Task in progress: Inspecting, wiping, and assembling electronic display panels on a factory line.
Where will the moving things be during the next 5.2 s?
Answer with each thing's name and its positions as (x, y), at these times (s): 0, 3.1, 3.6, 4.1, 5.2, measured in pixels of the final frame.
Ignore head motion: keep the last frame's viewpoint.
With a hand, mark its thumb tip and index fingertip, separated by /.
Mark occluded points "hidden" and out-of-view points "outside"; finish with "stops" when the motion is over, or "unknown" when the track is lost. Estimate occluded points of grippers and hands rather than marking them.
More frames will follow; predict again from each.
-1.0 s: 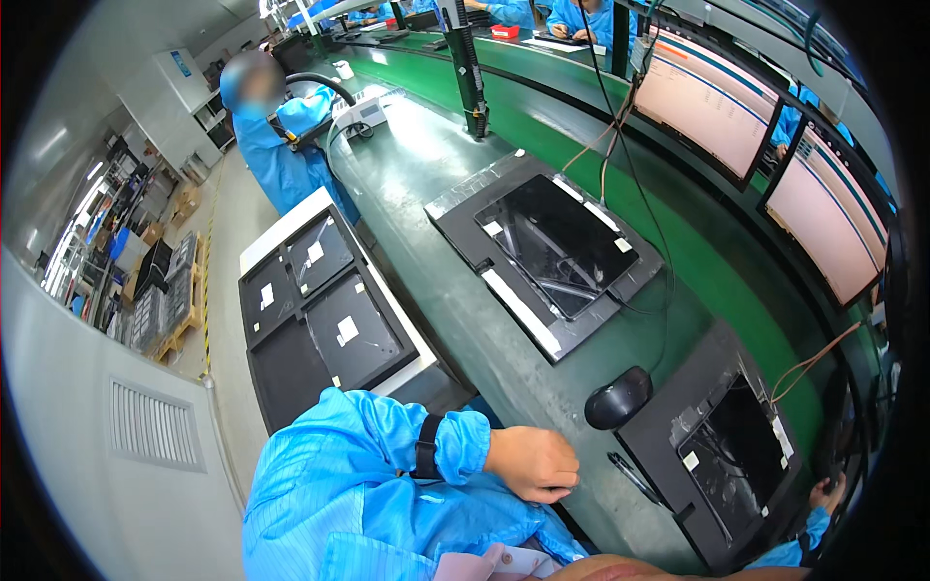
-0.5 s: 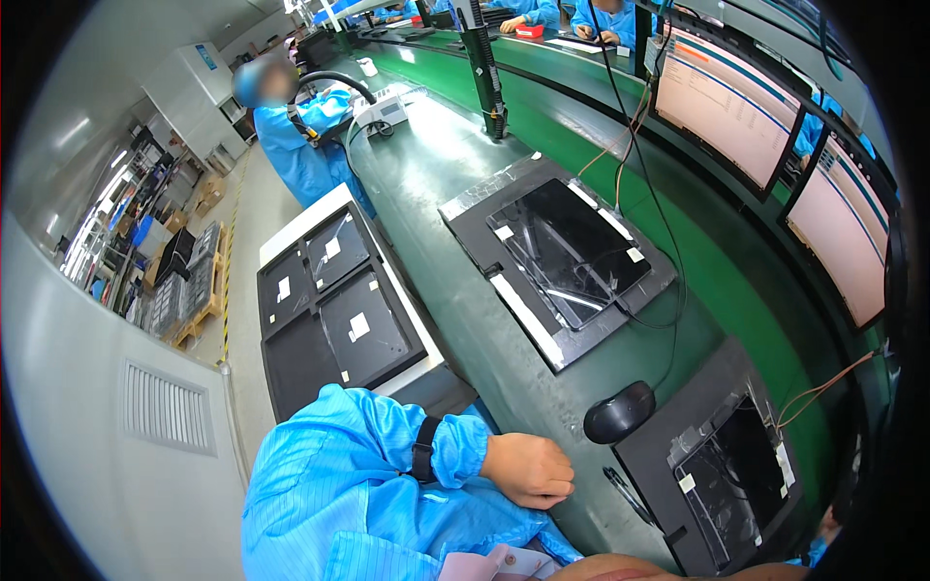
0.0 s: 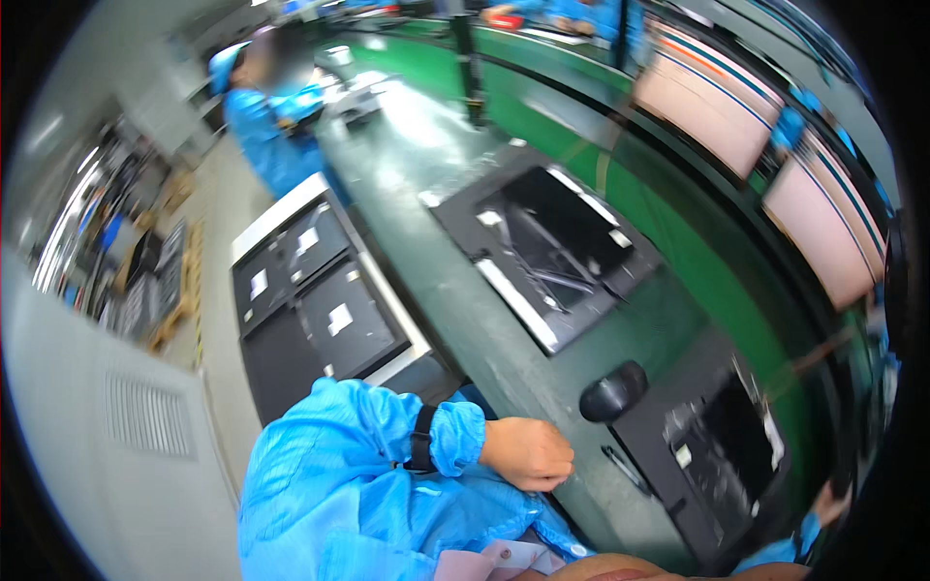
left hand: (560, 476)/(549, 470) (506, 322)/(506, 324) (513, 331)/(513, 333) (507, 327)/(508, 329) (533, 317)/(552, 260)

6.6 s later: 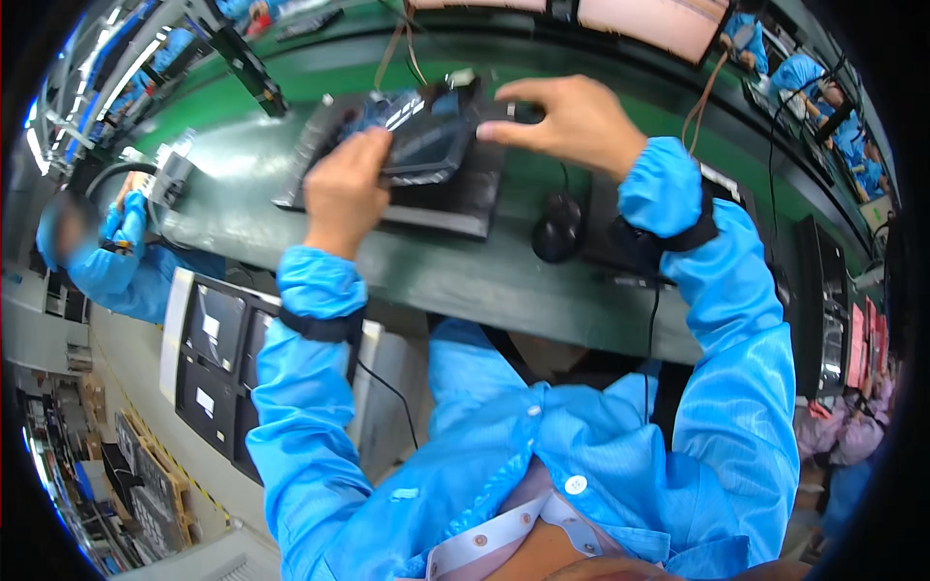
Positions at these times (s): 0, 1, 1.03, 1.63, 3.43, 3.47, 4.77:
film-wrapped tablet: (408, 135) (475, 288) (474, 289) (475, 293) (272, 449) (273, 449) (254, 441)
film-wrapped tablet: (289, 364) (289, 364) (289, 364) (289, 364) (289, 364) (289, 364) (259, 354)
black pen: (628, 279) (559, 342) (555, 340) (550, 345) (570, 323) stops
black cable with plug: (526, 112) (506, 154) (506, 154) hidden hidden hidden hidden
left hand: (366, 174)/(383, 136) (459, 320)/(466, 304) (459, 321)/(467, 305) (457, 321)/(464, 303) (312, 430)/(288, 423) (311, 432)/(287, 425) (324, 381)/(287, 374)
right hand: (501, 140)/(513, 106) (546, 346)/(543, 321) (535, 341)/(530, 319) (519, 340)/(512, 325) (544, 314)/(535, 308) (544, 314)/(535, 309) (551, 314)/(542, 301)

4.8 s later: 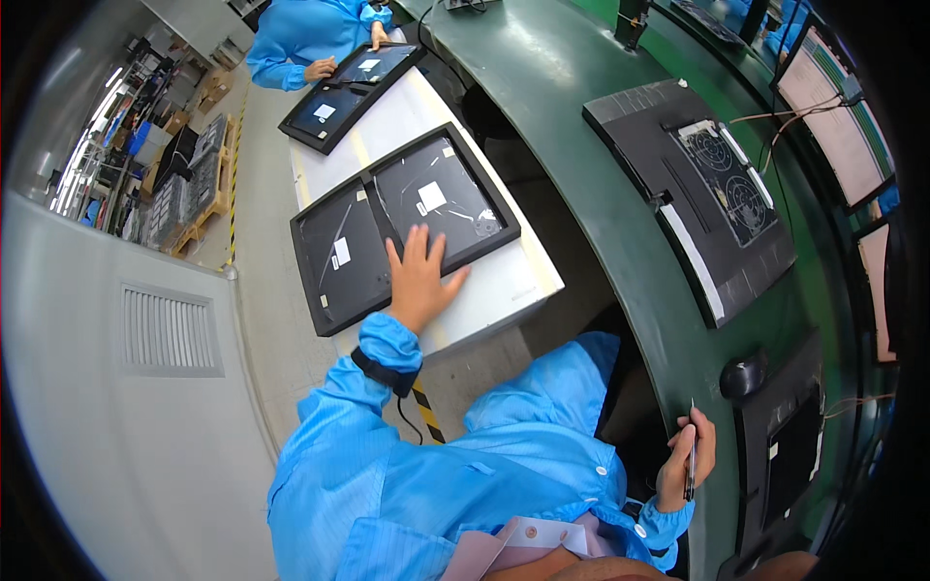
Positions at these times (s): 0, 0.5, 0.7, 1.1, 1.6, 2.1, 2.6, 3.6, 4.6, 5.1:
film-wrapped tablet: (343, 254) (336, 218) (333, 205) (342, 172) hidden hidden hidden (334, 178) stops
film-wrapped tablet: (434, 196) (419, 155) (416, 146) (423, 131) hidden hidden hidden (407, 129) stops
black foam tray: (392, 225) (379, 189) (377, 176) (377, 154) hidden hidden hidden (370, 152) stops
black foam tray: hidden hidden hidden hidden outside outside outside (421, 276) (430, 262) (430, 262)
black pen: (690, 453) (688, 452) (692, 444) (708, 372) stops
left hand: (464, 275)/(439, 236) (448, 208)/(430, 182) (440, 204)/(427, 179) (436, 161)/(429, 134) (703, 422)/(732, 419) (698, 416)/(720, 416) (700, 482)/(716, 484) (453, 350)/(478, 339) (691, 407)/(702, 401) (700, 409)/(697, 406)
right hand: (689, 428)/(691, 411) (688, 428)/(692, 414) (695, 421)/(703, 403) (710, 415)/(727, 411) (713, 509)/(723, 514) outside outside (661, 435)/(677, 417) (737, 554)/(733, 559) unknown

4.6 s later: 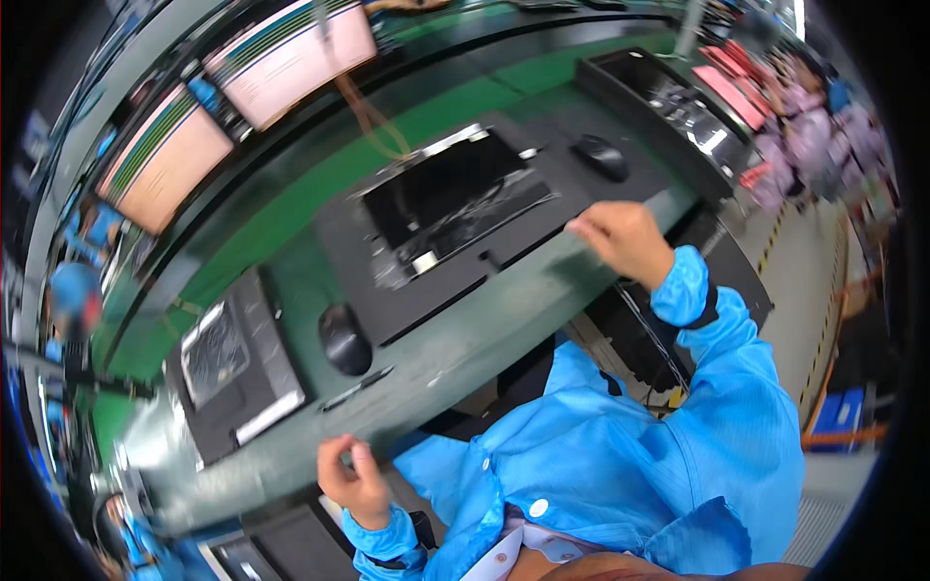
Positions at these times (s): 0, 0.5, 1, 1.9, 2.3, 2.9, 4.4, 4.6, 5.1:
film-wrapped tablet: (703, 128) (703, 128) (703, 128) (697, 126) (693, 121) (536, 214) (240, 438) stops
left hand: (356, 446)/(351, 433) (385, 394)/(385, 395) (387, 396)/(389, 396) (395, 388)/(395, 390) (391, 384)/(390, 385) (589, 420)/(506, 304) (249, 466)/(244, 448) stops
right hand: (577, 229)/(588, 225) (708, 109)/(710, 129) (720, 106)/(724, 121) (678, 121)/(678, 119) (689, 86)/(692, 92) (473, 37)/(483, 84) (339, 359)/(330, 316) stops

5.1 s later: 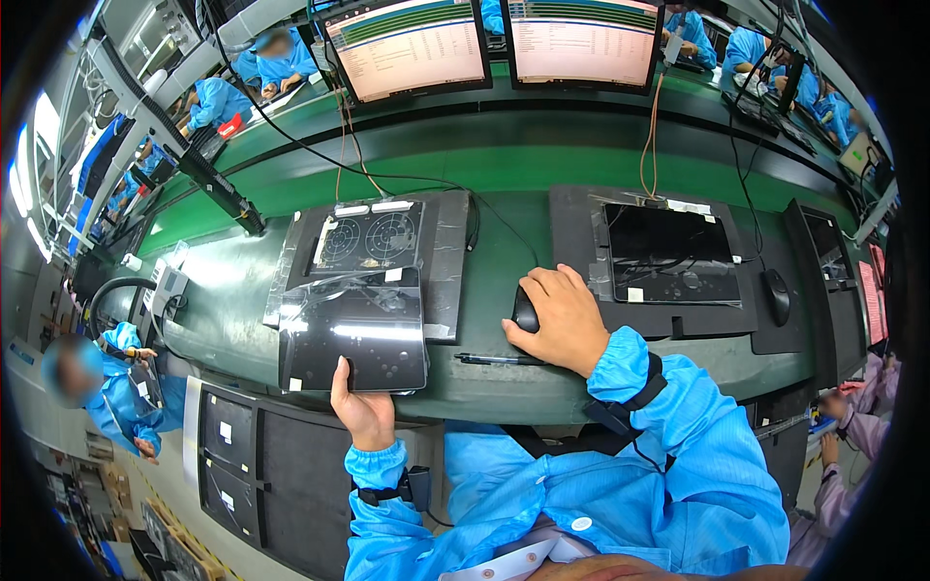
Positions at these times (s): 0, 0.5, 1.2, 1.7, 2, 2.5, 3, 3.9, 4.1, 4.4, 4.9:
film-wrapped tablet: (353, 331) (353, 333) (322, 350) (328, 332) (366, 393) (421, 427) (431, 426) (384, 273) (381, 249) stops
black cable with plug: (474, 228) (476, 233) (478, 239) (398, 308) (443, 304) (440, 372) (456, 376) (472, 232) (459, 234) (458, 250) (458, 250)
left hand: (339, 359)/(347, 341) (338, 358)/(351, 338) (306, 382)/(309, 365) (305, 362)/(311, 345) (332, 419)/(338, 398) (384, 465)/(390, 446) (396, 458)/(393, 453) (290, 290)/(264, 263) (347, 313)/(302, 257) (350, 304)/(318, 263) (334, 301)/(314, 263)
right hand: (512, 323)/(528, 283) (511, 318)/(528, 272) (489, 249)/(477, 233) (416, 318)/(403, 299) (472, 304)/(446, 289) (474, 365)/(447, 362) (486, 360)/(459, 368) (444, 253)/(432, 252) (421, 250)/(410, 245) (412, 263)/(439, 286) (425, 313)/(454, 269)

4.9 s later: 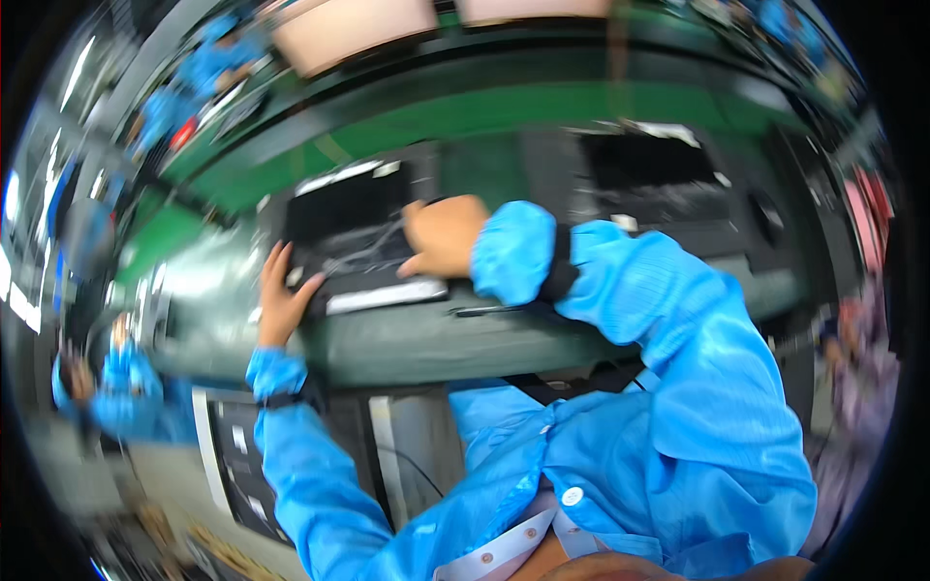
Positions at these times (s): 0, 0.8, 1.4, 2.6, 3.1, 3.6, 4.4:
film-wrapped tablet: (651, 174) (690, 178) (703, 212) (383, 421) (331, 456) (318, 447) hidden
black pen: (480, 309) (480, 309) (480, 309) (503, 403) (534, 350) (536, 312) (536, 312)
black cable with plug: hidden (706, 185) (789, 169) (666, 270) stops
left hand: (317, 281)/(289, 246) (689, 249)/(678, 188) (668, 238)/(699, 196) (410, 396)/(411, 371) (314, 467)/(323, 444) (329, 487)/(305, 464) (319, 424)/(310, 427)
right hand: (410, 274)/(433, 223) (726, 189)/(723, 179) (783, 192)/(779, 170) (474, 400)/(465, 390) (550, 337)/(544, 325) (593, 373)/(595, 356) (825, 190)/(838, 184)

